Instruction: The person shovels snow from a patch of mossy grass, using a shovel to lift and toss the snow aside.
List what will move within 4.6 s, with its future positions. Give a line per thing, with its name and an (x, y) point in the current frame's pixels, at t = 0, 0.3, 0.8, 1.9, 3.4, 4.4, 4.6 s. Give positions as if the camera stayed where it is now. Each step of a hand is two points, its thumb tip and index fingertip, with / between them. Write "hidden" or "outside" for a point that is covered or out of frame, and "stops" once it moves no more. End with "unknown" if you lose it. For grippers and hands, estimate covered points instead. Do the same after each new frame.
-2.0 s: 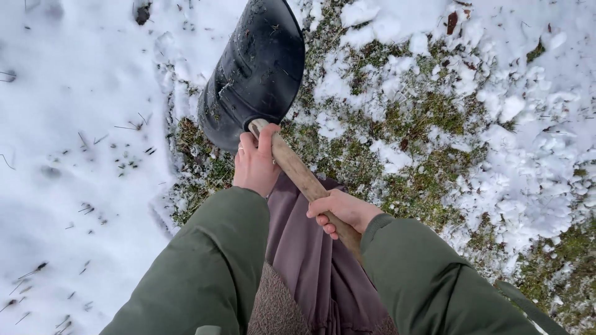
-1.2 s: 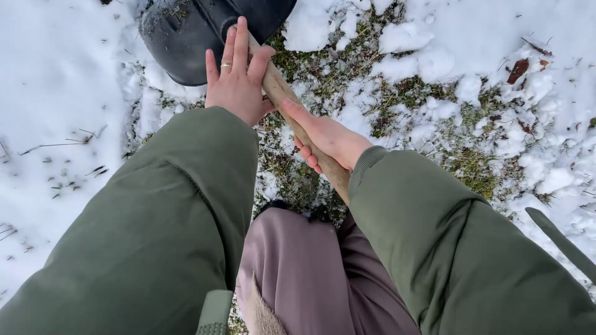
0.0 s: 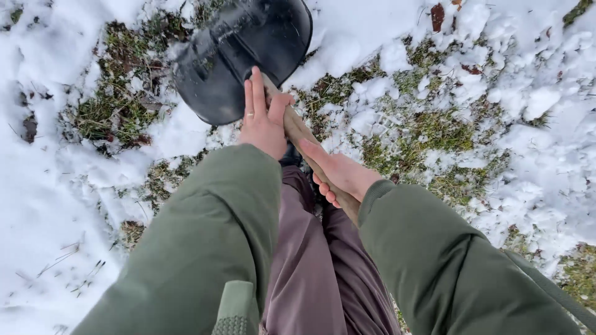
black snow shovel with wooden handle: (242, 58) (277, 45) outside (401, 44) (106, 179) (319, 68) (233, 101)
left hand: (270, 125)/(289, 104) (305, 127)/(328, 108) (305, 52)/(350, 35) (366, 117)/(392, 107) (186, 177)/(168, 193) (366, 108)/(301, 114) (283, 130)/(229, 140)
right hand: (298, 139)/(316, 180) (337, 144)/(346, 190) (360, 52)/(356, 100) (407, 127)/(388, 165) (190, 202)/(239, 221) (433, 131)/(468, 180) (337, 150)/(378, 182)

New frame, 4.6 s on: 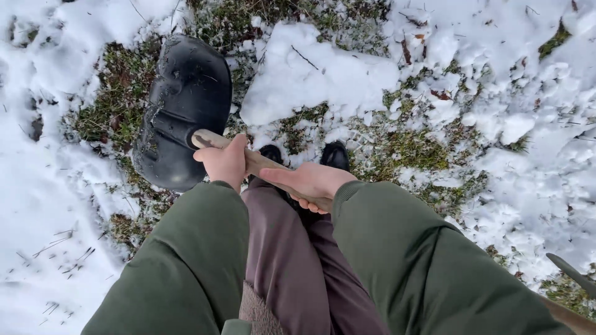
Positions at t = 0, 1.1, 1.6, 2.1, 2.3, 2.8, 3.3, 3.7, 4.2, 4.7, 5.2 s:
black snow shovel with wooden handle: (183, 121) (213, 76) (283, 78) outside outside outside (262, 102) (252, 146) (218, 157) (196, 152) (221, 134)
left hand: (238, 145)/(193, 150) (274, 91)/(246, 99) (317, 107)/(295, 110) (297, 74)/(264, 75) (246, 58)/(209, 52) (177, 79)/(169, 76) (197, 158)/(196, 142) (204, 194)/(199, 186) (165, 201)/(155, 190) (147, 182)/(137, 182) (182, 161)/(171, 165)
right hand: (263, 169)/(297, 198) (285, 129)/(318, 162) (340, 141)/(367, 180) (298, 129)/(327, 175) (247, 117)/(272, 158) (147, 145)/(126, 186) (151, 208)/(98, 234) (124, 248)/(94, 276) (116, 240)/(67, 250) (118, 219)/(75, 229) (157, 184)/(122, 192)

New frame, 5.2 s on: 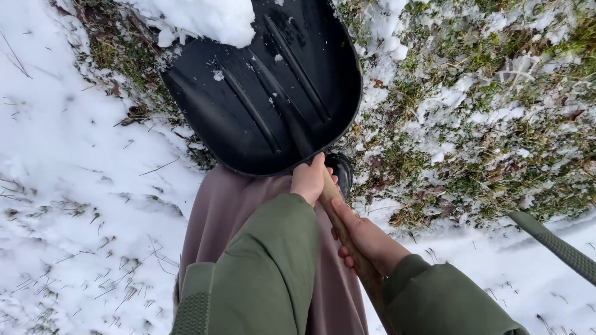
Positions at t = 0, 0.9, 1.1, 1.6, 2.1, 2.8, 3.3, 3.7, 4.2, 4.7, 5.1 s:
black snow shovel with wooden handle: (275, 93) hidden hidden outside outside outside hidden hidden hidden hidden hidden
right hand: (331, 194)/(334, 235) outside (81, 177)/(107, 134) (323, 182)/(320, 232) (343, 110)/(342, 155) outside unknown

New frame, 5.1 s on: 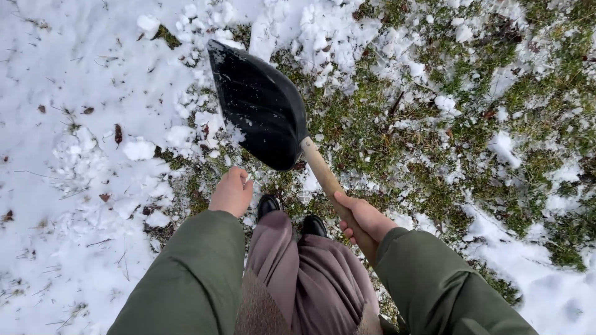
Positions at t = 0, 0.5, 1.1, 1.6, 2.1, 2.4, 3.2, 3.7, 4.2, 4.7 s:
black snow shovel with wooden handle: (265, 112) (314, 78) (373, 37) (375, 24) (389, 37) (391, 53) (386, 57) (336, 18) outside outside
left hand: (248, 186)/(245, 182) (283, 169)/(283, 164) (383, 116)/(395, 78) (398, 82)/(411, 79) (402, 96)/(416, 90) (407, 116)/(422, 101) (406, 118)/(415, 98) (349, 58)/(360, 37) outside (393, 11)/outside
right hand: (335, 198)/(334, 214) (352, 198)/(358, 196) (443, 131)/(443, 130) (439, 95)/(437, 108) (425, 85)/(437, 98) (434, 103)/(441, 119) (424, 89)/(435, 110) (366, 39)/(376, 46) outside outside

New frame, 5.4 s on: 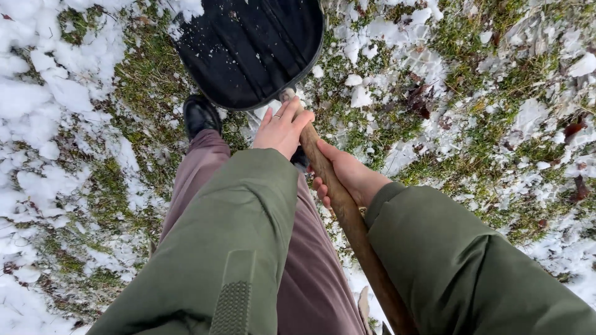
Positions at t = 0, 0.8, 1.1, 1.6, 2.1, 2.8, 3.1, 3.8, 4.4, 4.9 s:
black snow shovel with wooden handle: (259, 54) outside outside outside hidden outside outside outside outside hidden
left hand: (297, 140)/(312, 122) (247, 67)/(252, 47) (206, 15)/(212, 3) outside outside (233, 19)/outside (359, 65)/(383, 22) outside outside unknown
right hand: (321, 144)/(310, 175) (263, 55)/(259, 100) (204, 5)/(216, 44) outside/(77, 3) outside (255, 56)/(255, 48) (414, 92)/(393, 90) outside outside unknown

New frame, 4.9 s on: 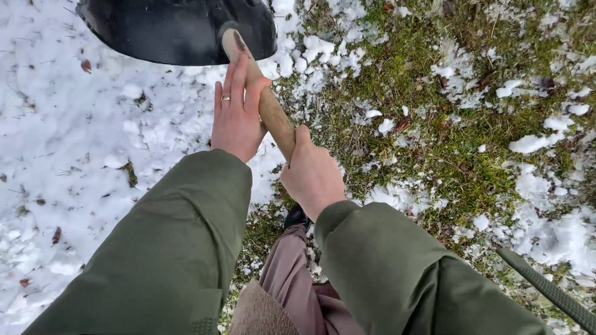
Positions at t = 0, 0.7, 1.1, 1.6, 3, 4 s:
black snow shovel with wooden handle: (196, 30) (333, 30) (308, 65) (260, 129) (289, 180) (190, 135)
left hand: (262, 121)/(268, 87) (322, 137)/(313, 106) (371, 137)/(363, 104) (339, 162)/(332, 138) (358, 187)/(359, 184) (257, 148)/(260, 132)
right hand: (296, 170)/(298, 146) (418, 149)/(411, 146) (423, 142)/(424, 141) (375, 163)/(378, 157) (351, 207)/(371, 210) (282, 168)/(281, 166)

